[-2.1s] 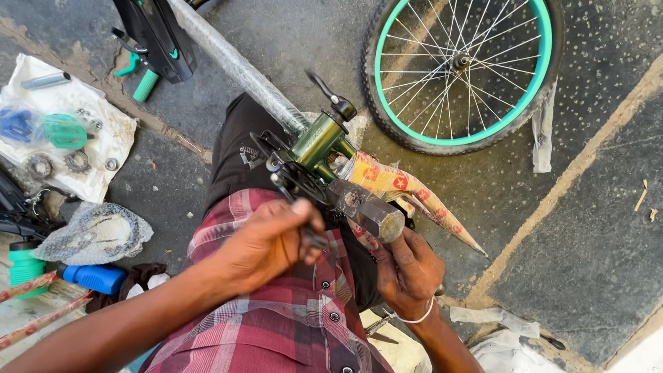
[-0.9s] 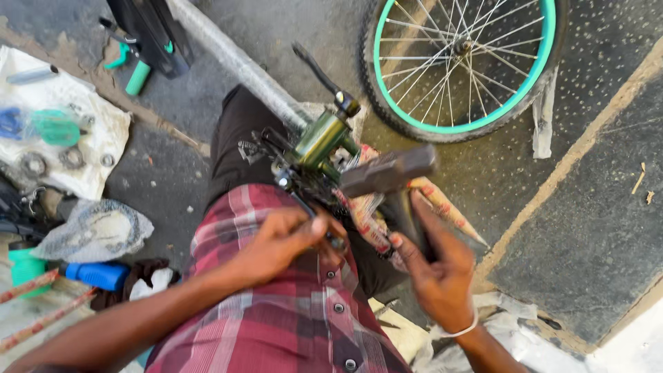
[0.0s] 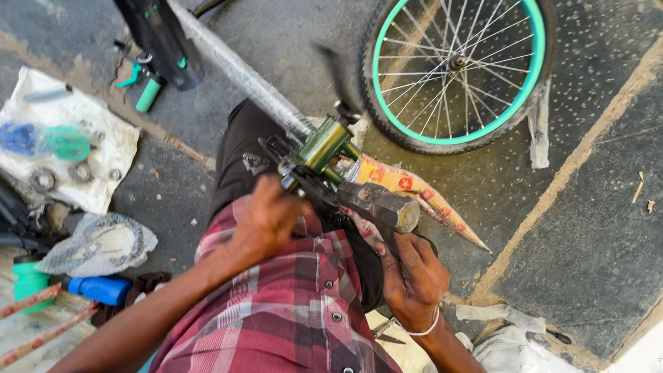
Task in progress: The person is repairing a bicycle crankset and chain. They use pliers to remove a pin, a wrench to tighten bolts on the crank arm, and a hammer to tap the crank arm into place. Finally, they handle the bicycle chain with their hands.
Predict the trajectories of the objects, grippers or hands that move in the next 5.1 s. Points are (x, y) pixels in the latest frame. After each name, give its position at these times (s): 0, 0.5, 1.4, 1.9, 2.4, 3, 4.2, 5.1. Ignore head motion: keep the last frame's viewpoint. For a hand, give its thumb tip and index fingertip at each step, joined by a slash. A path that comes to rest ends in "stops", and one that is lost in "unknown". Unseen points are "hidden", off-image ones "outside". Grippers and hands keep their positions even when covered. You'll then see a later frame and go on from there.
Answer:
steel hammer: (383, 214) (380, 215) (382, 218) (381, 222) (500, 196) (410, 348) (204, 346) outside
green bicycle frame in protective wrap: (323, 143) (323, 143) (323, 143) (323, 143) (323, 143) (323, 143) (292, 157) (305, 168)
black crankset with chainring: (292, 180) (290, 169) (298, 179) (297, 182) (301, 180) (292, 194) (267, 191) (274, 196)
left hand: (301, 208)/(310, 196) (279, 184)/(275, 161) (309, 199)/(317, 212) (327, 220)/(336, 231) (327, 219)/(338, 232) (203, 134)/(198, 136) (250, 182)/(253, 183) (238, 214)/(241, 207)
right hand: (384, 246)/(397, 228) (382, 246)/(394, 226) (382, 248)/(394, 228) (381, 250)/(393, 231) (466, 225)/(497, 183) (380, 331)/(392, 335) outside outside

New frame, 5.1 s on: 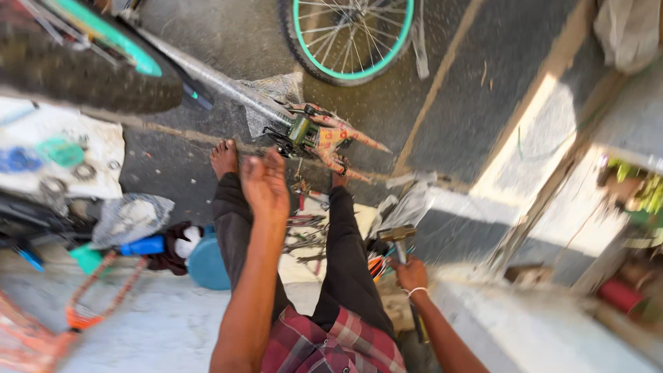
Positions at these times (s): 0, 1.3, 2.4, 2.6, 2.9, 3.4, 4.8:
steel hammer: (400, 249) (379, 232) (350, 190) (361, 217) (346, 204) (305, 160) (306, 159)
black crankset with chainring: (282, 143) (254, 147) (262, 142) stops
left hand: (262, 159)/(258, 154) (237, 152)/(228, 140) (258, 157)/(262, 156) (235, 144)/(230, 137) (266, 155)/(269, 153) (246, 144)/(240, 136) (271, 153)/(257, 143)
right hand: (388, 259)/(400, 269) (365, 243)/(378, 245) (344, 212)/(352, 183) (356, 234)/(364, 208) (345, 225)/(353, 196) (321, 188)/(315, 154) (324, 189)/(317, 154)

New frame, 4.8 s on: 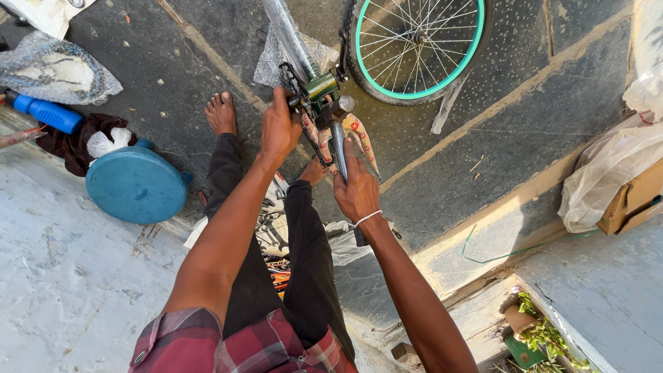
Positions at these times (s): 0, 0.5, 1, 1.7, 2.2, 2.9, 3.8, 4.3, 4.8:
steel hammer: (338, 135) (438, 138) (356, 172) (364, 227) (347, 143) (341, 136) (341, 136) (340, 137) (392, 138)
left hand: (297, 108)/(289, 91) (293, 115)/(289, 91) (301, 115)/(286, 95) (290, 105)/(289, 105) (290, 105)/(290, 106) (288, 95)/(283, 82) (294, 103)/(291, 99) (299, 115)/(287, 98) (295, 114)/(291, 88)
right hand: (339, 174)/(353, 136) (411, 157)/(437, 134) (347, 198)/(364, 168) (354, 248)/(371, 223) (346, 178)/(360, 141) (343, 172)/(353, 135) (342, 172)/(353, 135) (342, 174)/(353, 136) (375, 168)/(398, 137)

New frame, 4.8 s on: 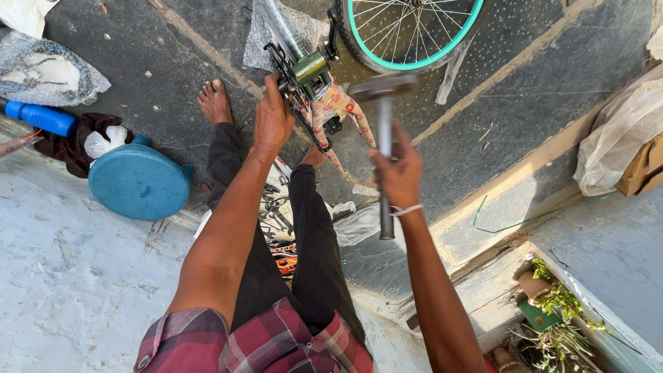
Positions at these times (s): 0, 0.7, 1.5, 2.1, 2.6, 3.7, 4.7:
steel hammer: (384, 119) (365, 173) (368, 225) (444, 138) (366, 183) (366, 179) (382, 198)
left hand: (284, 100)/(277, 73) (294, 107)/(273, 84) (259, 69)/(249, 55) (288, 88)/(284, 81) (274, 88)/(274, 82) (283, 82)/(280, 75) (262, 74)/(253, 54)
right hand: (368, 152)/(391, 118) (353, 196)/(373, 168) (361, 248)/(376, 224) (410, 163)/(440, 139) (354, 203)/(372, 177) (355, 201)/(377, 171) (369, 217)/(389, 191)

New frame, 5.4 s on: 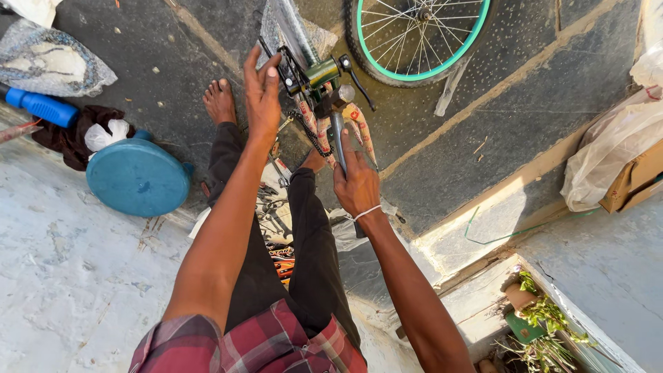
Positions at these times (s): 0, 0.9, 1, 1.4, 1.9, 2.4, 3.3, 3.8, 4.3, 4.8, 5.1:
steel hammer: (337, 124) (341, 113) (342, 117) (342, 114) (341, 115) (343, 114) (343, 111) (348, 110) (379, 127) (403, 210) (393, 244)
black crankset with chainring: (293, 79) (301, 80) (303, 81) (303, 75) (306, 79) (303, 81) (308, 72) (310, 76) (310, 76) (300, 78) (301, 70)
left hand: (272, 74)/(261, 54) (297, 98)/(294, 93) (303, 105)/(297, 97) (280, 79)/(261, 57) (286, 97)/(282, 84) (298, 93)/(291, 85) (262, 47)/(292, 65) (320, 120)/(306, 100) (317, 119)/(303, 98) (287, 75)/(273, 55) (278, 71)/(260, 50)
right hand: (340, 166)/(349, 129) (338, 164)/(349, 129) (338, 163)/(350, 129) (337, 164)/(351, 129) (335, 164)/(350, 127) (335, 163)/(350, 126) (334, 164)/(350, 126) (341, 160)/(357, 124) (372, 148)/(394, 120) (391, 229)/(409, 207) (384, 257)/(399, 238)

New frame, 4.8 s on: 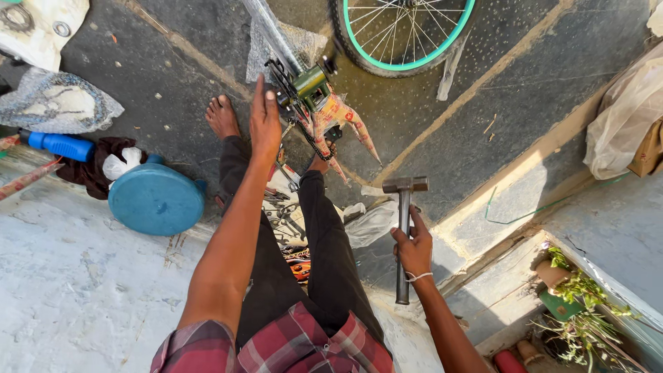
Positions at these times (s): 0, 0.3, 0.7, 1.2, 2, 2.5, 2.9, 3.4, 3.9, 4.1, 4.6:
steel hammer: (404, 210) (399, 244) (366, 198) (324, 116) (326, 106) (328, 103) stops
black crankset with chainring: (285, 92) (283, 86) (280, 86) (279, 86) (277, 77) (279, 82) (276, 77) (283, 69) (277, 80) (273, 79) (280, 77)
left hand: (271, 91)/(256, 73) (260, 91)/(241, 71) (269, 98)/(264, 92) (268, 96)/(267, 87) (256, 103)/(246, 88) (262, 92)/(265, 85) (268, 85)/(260, 73) (230, 57)/(260, 62) (298, 113)/(292, 114) (280, 104)/(280, 102) (297, 117)/(282, 108)
right hand: (393, 231)/(410, 206) (391, 258)/(405, 236) (361, 226)/(376, 195) (330, 164)/(337, 124) (329, 162)/(337, 120) stops

